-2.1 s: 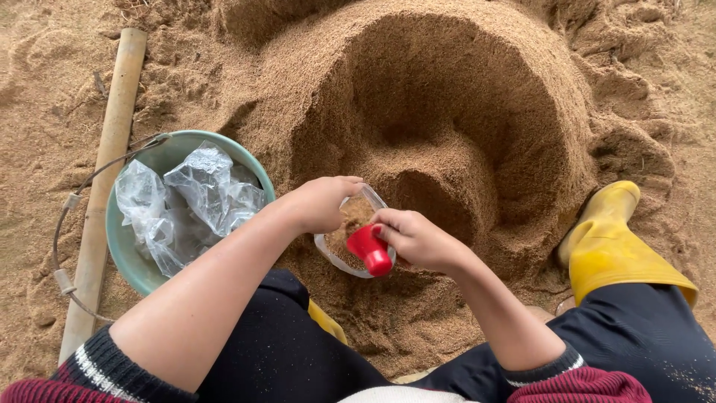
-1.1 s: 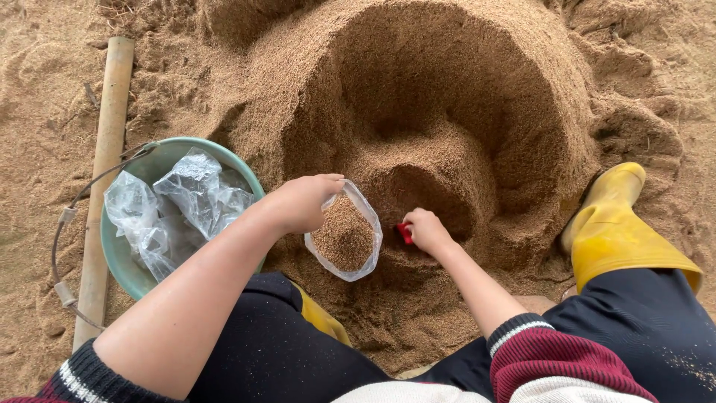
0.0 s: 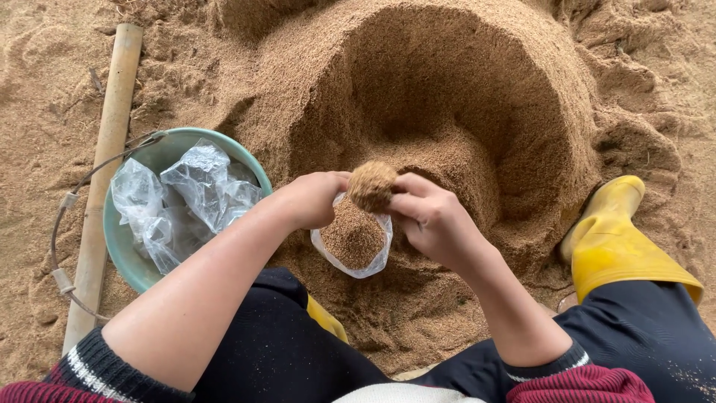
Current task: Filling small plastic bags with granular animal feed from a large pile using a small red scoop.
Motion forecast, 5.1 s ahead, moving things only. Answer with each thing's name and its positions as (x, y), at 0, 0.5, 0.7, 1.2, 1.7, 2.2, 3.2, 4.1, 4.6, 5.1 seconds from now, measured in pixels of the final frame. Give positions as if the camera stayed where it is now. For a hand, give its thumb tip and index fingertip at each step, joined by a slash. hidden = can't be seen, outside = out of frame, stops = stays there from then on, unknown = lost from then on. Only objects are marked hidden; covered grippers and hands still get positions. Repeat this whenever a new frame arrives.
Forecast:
small red scoop: (374, 188) (360, 228) (373, 207) (406, 220) (405, 231) (401, 196) (324, 246) (417, 260) (396, 221) (376, 216)
clear plastic bag of feed: (352, 235) (347, 240) (351, 237) (353, 231) (347, 232) (349, 231) (345, 240) (338, 232) (339, 234) (354, 228)
left hand: (313, 215)/(355, 200) (315, 207)/(354, 189) (312, 212)/(356, 191) (310, 211)/(350, 192) (303, 209)/(343, 196) (305, 206)/(344, 195) (313, 210)/(344, 199) (302, 206)/(329, 195) (302, 209)/(330, 197) (323, 202)/(347, 196)
right hand: (384, 204)/(377, 211) (374, 214)/(365, 222) (386, 207)/(370, 210) (413, 214)/(407, 213) (404, 232)/(401, 230) (408, 208)/(408, 213) (375, 216)/(364, 222) (419, 249)/(415, 254) (405, 215)/(399, 214) (408, 200)/(405, 205)

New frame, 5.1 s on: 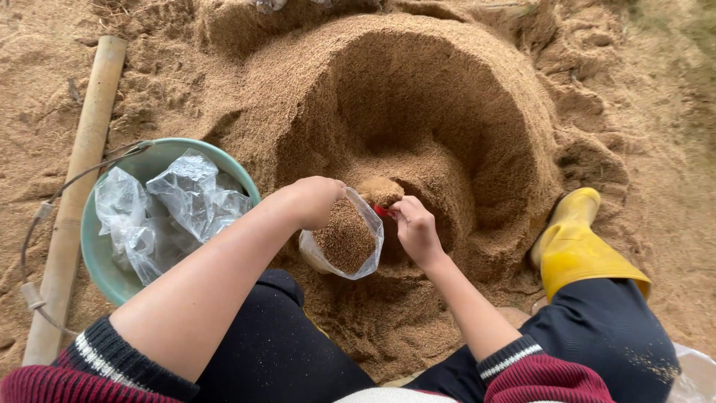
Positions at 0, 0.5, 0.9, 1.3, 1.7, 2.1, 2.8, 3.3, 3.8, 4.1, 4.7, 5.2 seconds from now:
small red scoop: (381, 205) (224, 314) (258, 258) (372, 211) (363, 267) stops
clear plastic bag of feed: (342, 235) (347, 237) (336, 239) (347, 239) (344, 241) (345, 239) (339, 264) (331, 249) (336, 257) (323, 248) stops
left hand: (313, 210)/(335, 204) (330, 213)/(342, 210) (329, 218)/(344, 209) (327, 213)/(343, 209) (317, 215)/(347, 208) (307, 236)/(307, 223) (277, 258)/(282, 243) (296, 240)/(291, 237) (286, 253)/(278, 256) (297, 252)/(288, 235) (288, 257)/(274, 249) (290, 256)/(279, 248)
right hand: (393, 208)/(391, 212) (396, 225)/(381, 229) (374, 223)/(363, 224) (440, 193)/(430, 196) (405, 211)/(405, 213) (386, 233)/(390, 237) (376, 247)/(386, 262) (373, 247)/(379, 258) (381, 259)/(385, 273) (369, 253)/(379, 262) (368, 254)/(376, 262) (347, 309)/(367, 221)

